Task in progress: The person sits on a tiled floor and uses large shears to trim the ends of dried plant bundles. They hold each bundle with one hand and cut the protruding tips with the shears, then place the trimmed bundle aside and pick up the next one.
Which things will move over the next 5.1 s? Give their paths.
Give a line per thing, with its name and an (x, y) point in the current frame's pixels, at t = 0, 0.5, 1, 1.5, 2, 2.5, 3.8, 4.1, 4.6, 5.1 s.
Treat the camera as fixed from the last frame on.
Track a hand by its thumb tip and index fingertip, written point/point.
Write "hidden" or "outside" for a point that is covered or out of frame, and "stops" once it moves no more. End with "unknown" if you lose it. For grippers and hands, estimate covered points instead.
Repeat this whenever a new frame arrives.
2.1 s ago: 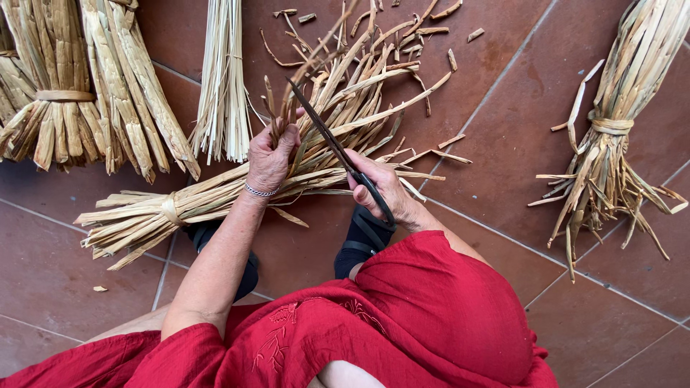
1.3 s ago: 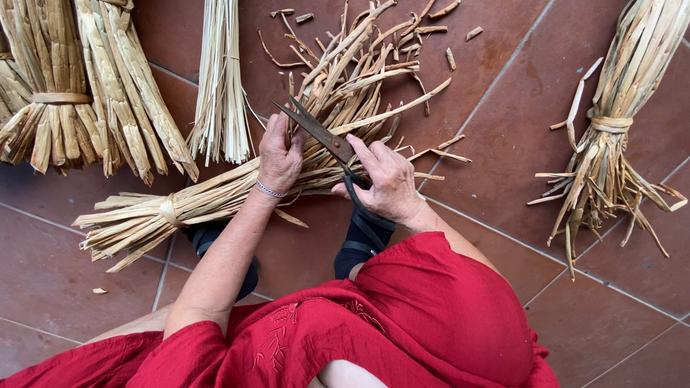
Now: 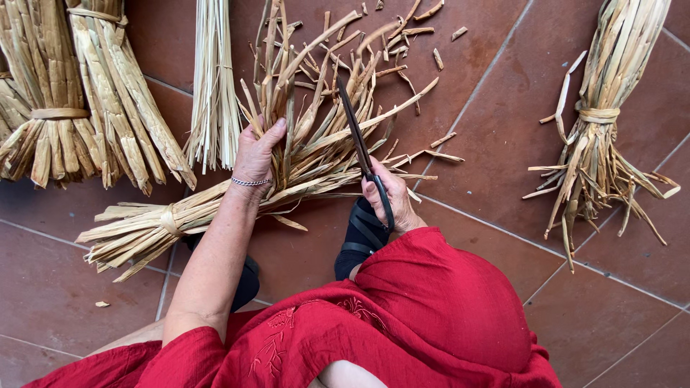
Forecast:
large black-handled shears: (365, 164) (372, 160) (372, 143) (392, 148) (369, 158) (387, 143) (391, 120) (391, 143) (385, 142) (384, 166)
left hand: (281, 122)/(281, 112) (287, 129)/(280, 115) (297, 132)/(286, 117) (315, 157)/(300, 135) (282, 142)/(279, 131) (292, 154)/(286, 134) (308, 169)/(308, 157) (306, 161)/(305, 155) (298, 152)/(298, 146) (266, 131)/(265, 125)
right hand: (364, 183)/(364, 154) (371, 180)/(372, 143) (375, 150)/(366, 136) (401, 162)/(387, 141) (372, 178)/(368, 142) (374, 164)/(392, 121) (373, 136)/(390, 99) (382, 164)/(395, 119) (377, 156)/(383, 124) (384, 194)/(380, 148)

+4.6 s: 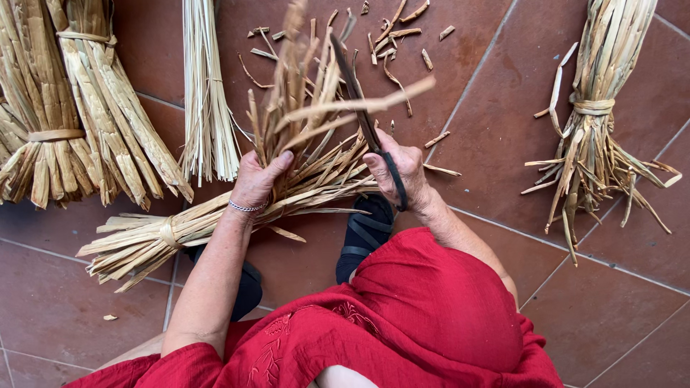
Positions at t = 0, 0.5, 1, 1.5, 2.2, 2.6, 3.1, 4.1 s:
large black-handled shears: (373, 142) (374, 166) (345, 174) (368, 161) (430, 151) (438, 162) (369, 167) (394, 134)
tan dried stalk bundle with one tie: (272, 189) (258, 187) (262, 187) (259, 185) (260, 167) (226, 158) (203, 154) (224, 165)
left hand: (289, 156)/(289, 150) (256, 137)/(255, 131) (268, 141)/(269, 135) (265, 135)/(255, 122) (262, 192)/(250, 130) (230, 144)/(233, 122) (197, 121)/(212, 124) (217, 144)/(233, 151)
right hand: (365, 156)/(371, 124) (374, 194)/(370, 148) (350, 184)/(337, 167) (381, 166)/(359, 162) (442, 172)/(418, 140) (427, 199)/(431, 140) (372, 193)/(368, 143) (395, 161)/(386, 125)

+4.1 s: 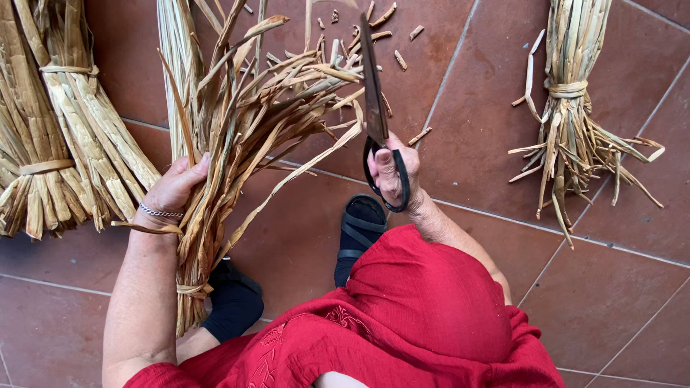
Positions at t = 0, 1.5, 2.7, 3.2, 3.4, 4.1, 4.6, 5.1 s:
large black-handled shears: (377, 131) (375, 156) (350, 156) (348, 161) (344, 158) (353, 162) stops
tan dried stalk bundle with one tie: (216, 178) (203, 167) (195, 146) stops
left hand: (207, 158)/(224, 163) (198, 140)/(213, 138) (173, 136)/(158, 119) (289, 94)/(284, 93) (294, 103)/(289, 103) (253, 58)/(255, 54) (280, 76)/(274, 81) (287, 88)/(280, 92)
right hand: (380, 158)/(369, 124) (363, 180)/(376, 138) (341, 173)/(348, 138) (343, 180)/(348, 140) (339, 177)/(346, 141) (354, 180)/(350, 154) (345, 188)/(350, 143) (343, 184)/(350, 143)

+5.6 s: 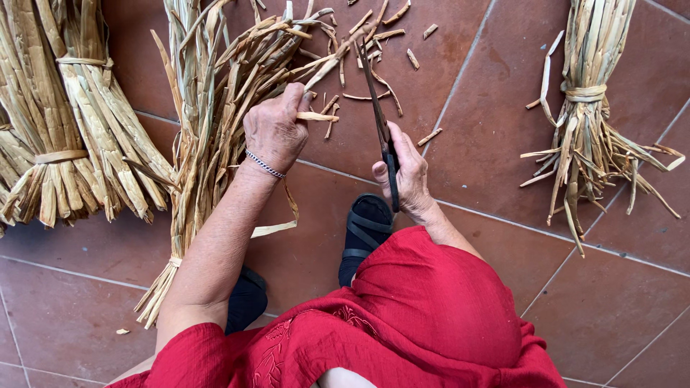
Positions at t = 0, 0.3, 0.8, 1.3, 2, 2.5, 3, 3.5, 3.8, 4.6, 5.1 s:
large black-handled shears: (385, 145) (390, 134) (430, 119) (413, 120) (451, 72) (448, 66) (419, 66) (371, 74) (364, 83) (360, 118) (389, 169)
tan dried stalk bundle with one tie: (207, 151) (207, 151) (207, 151) (207, 151) (177, 142) outside (9, 128) outside outside outside outside
pale thin straw bundle: hidden hidden hidden hidden (182, 41) (182, 41) (182, 41) (182, 41) (182, 41) (182, 41) (116, 40)
left hand: (311, 96)/(300, 100) (328, 124)/(320, 101) (271, 142)/(249, 106) (256, 194)/(169, 130) (184, 218)/(148, 190) (102, 161)/(18, 137) (130, 122)/(26, 86) (70, 113)/outside (50, 117)/outside (56, 151)/(6, 131) (166, 119)/(124, 92)
right hand: (372, 162)/(391, 121) (384, 151)/(389, 123) (432, 140)/(420, 116) (409, 130)/(413, 108) (440, 95)/(463, 71) (439, 97)/(461, 64) (411, 94)/(436, 55) (369, 99)/(388, 56) (363, 104)/(381, 61) (360, 132)/(379, 101) (385, 178)/(401, 176)

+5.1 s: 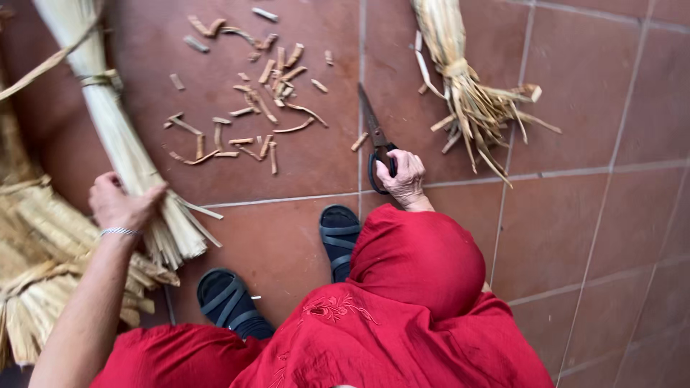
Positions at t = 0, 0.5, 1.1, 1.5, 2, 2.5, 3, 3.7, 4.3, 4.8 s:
large black-handled shears: (378, 140) (420, 145) stops
pale thin straw bundle: (113, 124) (163, 159) (376, 98) (351, 174) outside (311, 84) (249, 90) (336, 112) (318, 29) (352, 90)
tan dried stalk bundle with two ties: (445, 38) (445, 38) (445, 38) (445, 38) (445, 38) (445, 38) (445, 38) (541, 61) (520, 93) (538, 111)
left hand: (166, 184)/(116, 175) (184, 191)/(162, 177) (217, 214)/(210, 196) (133, 203)/(128, 196) (137, 227)/(137, 220) (214, 206)/(205, 193) (284, 150)/(264, 135) (280, 191)/(271, 178) (282, 95)/(275, 96) (283, 149)/(278, 134)
right hand: (374, 154)/(386, 145) (328, 160)/(333, 135) (377, 135)/(374, 89) (439, 188)/(429, 165) outside (293, 96)/(291, 80) (382, 71)/(402, 37) (525, 61)/(570, 46) (511, 100)/(551, 87) (541, 113)/(580, 110)

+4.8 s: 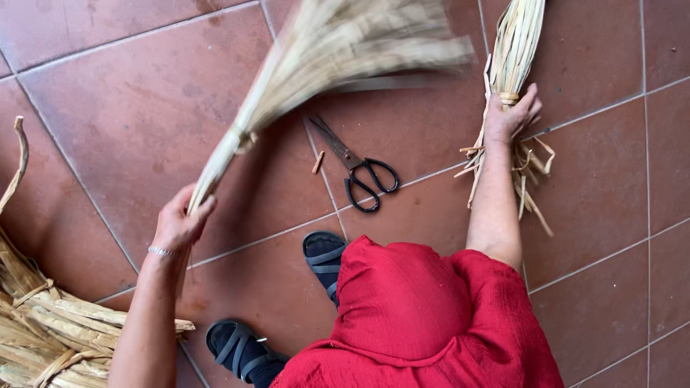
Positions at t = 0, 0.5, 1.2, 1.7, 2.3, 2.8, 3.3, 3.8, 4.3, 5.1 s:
large black-handled shears: (353, 163) (353, 163) (353, 163) (353, 163) (353, 163) (353, 163) (353, 163) (353, 163) (331, 149) (364, 137)
pale thin straw bundle: (250, 127) (303, 95) outside (341, 12) (231, 48) outside stops
tan dried stalk bundle with two ties: (512, 65) (512, 52) (512, 52) (512, 52) (512, 52) (507, 61) outside (142, 287) (138, 334) (120, 313)
left hand: (219, 200)/(215, 185) (305, 157)/(296, 139) (241, 187)/(201, 146) (230, 169)/(196, 139) (278, 142)/(231, 105) (292, 171)/(260, 124) (211, 246)/(196, 206) (159, 311)/(89, 269) (107, 312)/(87, 290) (37, 313)/(13, 290)
right hand: (498, 74)/(545, 56) (310, 199)/(315, 146) outside unknown

